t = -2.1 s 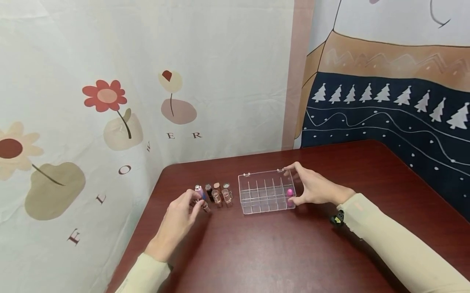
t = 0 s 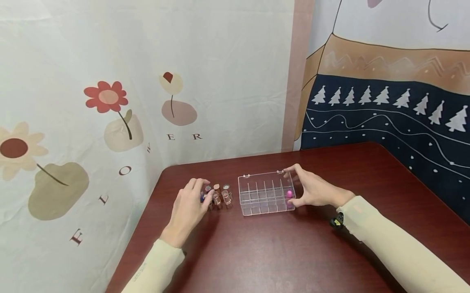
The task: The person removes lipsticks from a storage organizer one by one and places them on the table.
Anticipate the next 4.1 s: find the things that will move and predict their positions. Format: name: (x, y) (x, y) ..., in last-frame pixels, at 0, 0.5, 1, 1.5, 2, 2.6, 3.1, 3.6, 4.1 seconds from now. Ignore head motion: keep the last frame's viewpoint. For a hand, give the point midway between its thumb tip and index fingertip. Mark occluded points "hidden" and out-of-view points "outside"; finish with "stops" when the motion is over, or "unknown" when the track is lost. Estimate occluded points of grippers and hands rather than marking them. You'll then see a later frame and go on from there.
left hand: (203, 188) (215, 188) (228, 188) (241, 189) (253, 191) (270, 194) (281, 195) (287, 194) (286, 194)

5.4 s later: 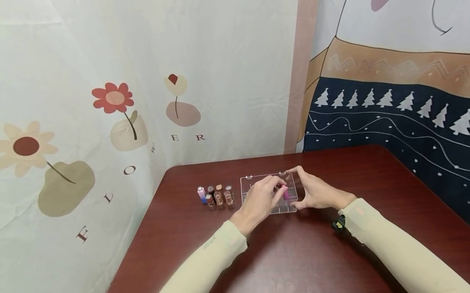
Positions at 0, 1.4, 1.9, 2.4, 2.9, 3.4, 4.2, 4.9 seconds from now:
bright pink lipstick: (286, 195) (243, 195) (234, 195) (217, 199) (206, 202) (199, 202) stops
left hand: (280, 188) (238, 191) (225, 192) (207, 196) (196, 197) stops

